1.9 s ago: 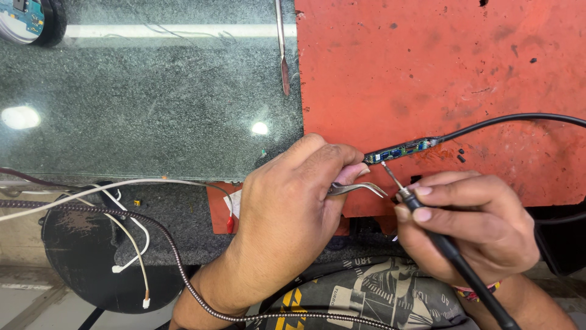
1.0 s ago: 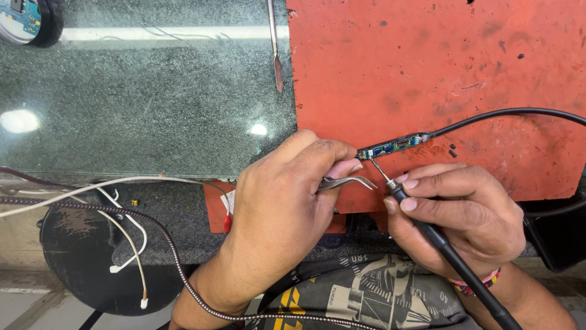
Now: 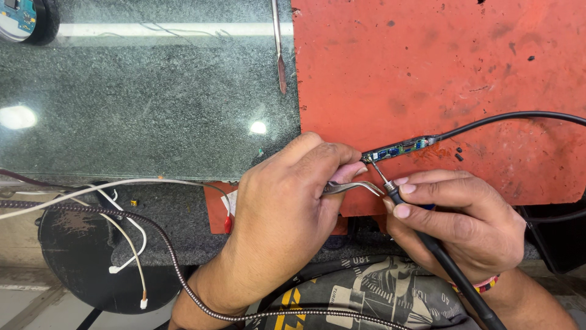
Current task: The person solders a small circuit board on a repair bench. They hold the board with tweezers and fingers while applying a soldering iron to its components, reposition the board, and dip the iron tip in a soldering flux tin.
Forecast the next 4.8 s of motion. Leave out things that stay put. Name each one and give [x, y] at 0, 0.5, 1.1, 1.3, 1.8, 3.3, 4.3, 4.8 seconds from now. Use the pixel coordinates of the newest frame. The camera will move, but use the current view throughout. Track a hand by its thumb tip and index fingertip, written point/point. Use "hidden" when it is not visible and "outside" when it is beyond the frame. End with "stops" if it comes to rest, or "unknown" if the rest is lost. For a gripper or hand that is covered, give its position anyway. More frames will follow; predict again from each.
black soldering iron: [434, 246] [434, 248] [434, 247] [433, 247] [432, 246] [442, 243] [433, 233] [431, 235]
curved metal tweezers: [337, 188] [337, 189] [337, 189] [337, 189] [336, 189] [329, 178] stops
left hand: [356, 171]/[352, 162] [354, 171]/[353, 162] [355, 172]/[354, 162] [357, 172]/[353, 162] [356, 171]/[351, 162] [353, 159]/[347, 150] [351, 160]/[346, 147] [348, 161]/[346, 149]
right hand: [385, 206]/[400, 205] [384, 206]/[401, 207] [383, 208]/[402, 206] [382, 207]/[401, 205] [382, 206]/[400, 205] [396, 210]/[417, 207] [379, 202]/[397, 197] [380, 202]/[398, 196]

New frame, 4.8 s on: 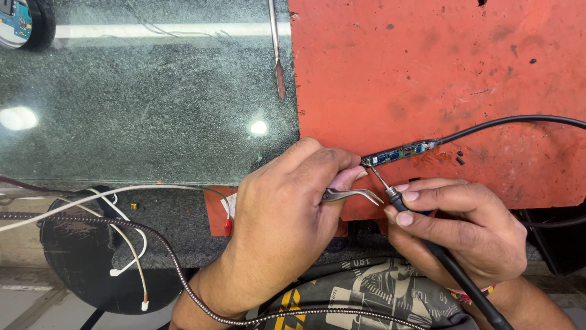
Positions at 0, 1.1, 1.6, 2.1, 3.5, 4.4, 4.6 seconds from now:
black soldering iron: [437, 251] [438, 251] [440, 251] [441, 252] outside outside outside
curved metal tweezers: [336, 195] [338, 195] [339, 195] [340, 195] [327, 221] [299, 147] [299, 147]
left hand: [354, 178]/[353, 167] [358, 177]/[354, 166] [358, 177]/[356, 166] [360, 176]/[356, 167] [369, 231]/[361, 191] [405, 269]/[406, 252] [403, 242]/[399, 224]
right hand: [387, 216]/[404, 212] [388, 214]/[406, 213] [389, 216]/[406, 212] [390, 217]/[408, 215] [564, 310]/outside outside outside

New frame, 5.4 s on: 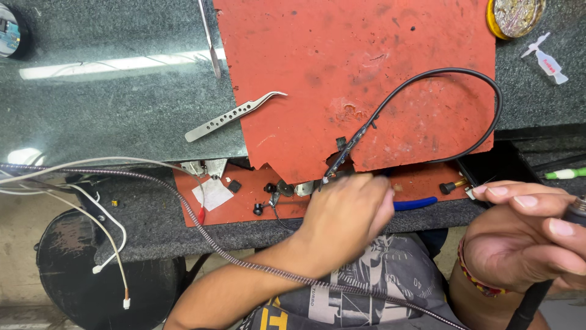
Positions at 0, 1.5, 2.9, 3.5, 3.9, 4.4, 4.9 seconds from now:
black soldering iron: [537, 291] [373, 153] [332, 155] [330, 159] [324, 153] [335, 150] [341, 149]
black neckband with exposed circuit board: [348, 148] [340, 133] [307, 126] [411, 65] [398, 61] [390, 54] [390, 54]
thin earphone wire with stripped ends: hidden [295, 175] [284, 123] [281, 120] [279, 120] stops
left hand: [389, 200]/[379, 196] [290, 182]/[281, 171] [280, 135]/[278, 127] [279, 132]/[278, 125] [276, 132]/[276, 126] [273, 133]/[277, 125] [267, 133]/[275, 126]
right hand: [567, 270]/[560, 217] [338, 129]/[343, 122] [294, 135]/[301, 125] [295, 137]/[302, 125] [289, 135]/[296, 124] [296, 134]/[311, 120] [304, 132]/[319, 117]

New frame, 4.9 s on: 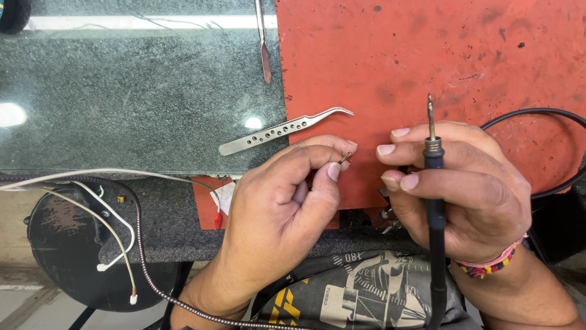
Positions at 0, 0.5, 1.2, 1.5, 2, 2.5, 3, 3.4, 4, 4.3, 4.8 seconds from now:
black soldering iron: [436, 213] [460, 231] [444, 193] [439, 188] stops
black neckband with exposed circuit board: [536, 111] [536, 111] [387, 161] [383, 154] stops
thin earphone wire with stripped ends: [344, 159] [346, 159] [335, 157] [338, 159] [341, 158] [344, 160] [342, 160] [343, 161] [349, 164] [352, 165] [394, 200]
left hand: [333, 171]/[340, 160] [332, 170]/[338, 160] [325, 168]/[334, 175] [325, 172]/[334, 176] [335, 173]/[332, 171] [339, 175]/[333, 167] [337, 174]/[333, 168] [337, 176]/[333, 168] [347, 176]/[337, 170] [350, 177]/[340, 170] [372, 201]/[372, 190]
right hand: [377, 172]/[417, 172] [407, 178]/[435, 184] [410, 160]/[432, 163] [408, 154]/[430, 153] [407, 152]/[429, 155] [409, 154]/[431, 155] [409, 153]/[432, 153] [408, 152]/[432, 153] [407, 154]/[426, 158] [406, 153]/[428, 156] [403, 150]/[431, 156]

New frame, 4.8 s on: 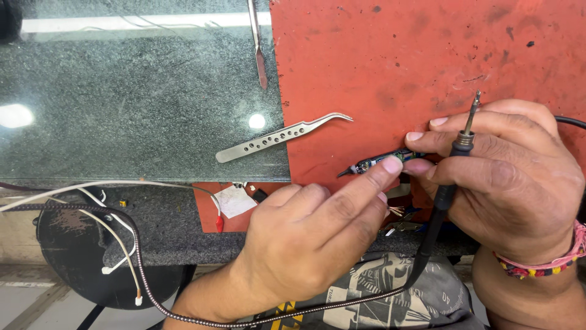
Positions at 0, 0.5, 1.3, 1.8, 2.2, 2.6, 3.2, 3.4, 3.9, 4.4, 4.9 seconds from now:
black soldering iron: [444, 197] [443, 197] [446, 199] [447, 202] [425, 226] [418, 234] [415, 231] [417, 233] [412, 234] [417, 239] [412, 237]
thin earphone wire with stripped ends: [395, 210] [372, 211] [371, 179] [366, 174] stops
left hand: [372, 210]/[372, 199] [353, 210]/[352, 204] [361, 187]/[355, 173] [358, 185]/[351, 169] [360, 181]/[350, 167] [362, 181]/[352, 166] [363, 181]/[351, 168] [364, 181]/[351, 169] [361, 180]/[351, 165] stops
right hand: [405, 156]/[433, 164] [403, 164]/[432, 167] [404, 166]/[432, 169] [407, 168]/[438, 169] [391, 182]/[417, 191] [387, 182]/[413, 195] [386, 179]/[409, 192] [387, 181]/[413, 192] [382, 187]/[407, 199] stops

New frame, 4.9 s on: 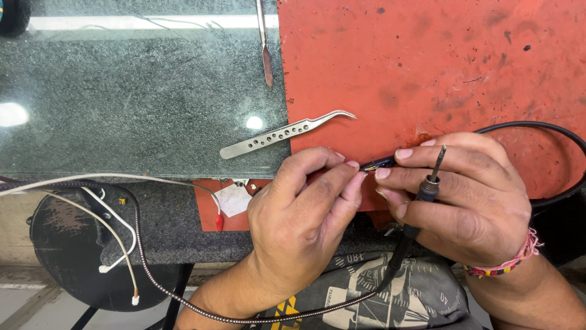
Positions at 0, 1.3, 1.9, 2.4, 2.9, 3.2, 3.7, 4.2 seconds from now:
black soldering iron: [410, 231] [412, 215] [411, 214] [414, 221] [413, 219] stops
left hand: [360, 181]/[350, 166] [354, 179]/[346, 167] [355, 180]/[348, 168] [357, 191]/[354, 171] [361, 193]/[354, 172] [358, 190]/[352, 170] [352, 180]/[347, 170] [351, 178]/[346, 171]
right hand: [381, 185]/[408, 195] [383, 170]/[409, 179] [380, 172]/[407, 178] [381, 179]/[410, 182] [384, 176]/[409, 182] stops

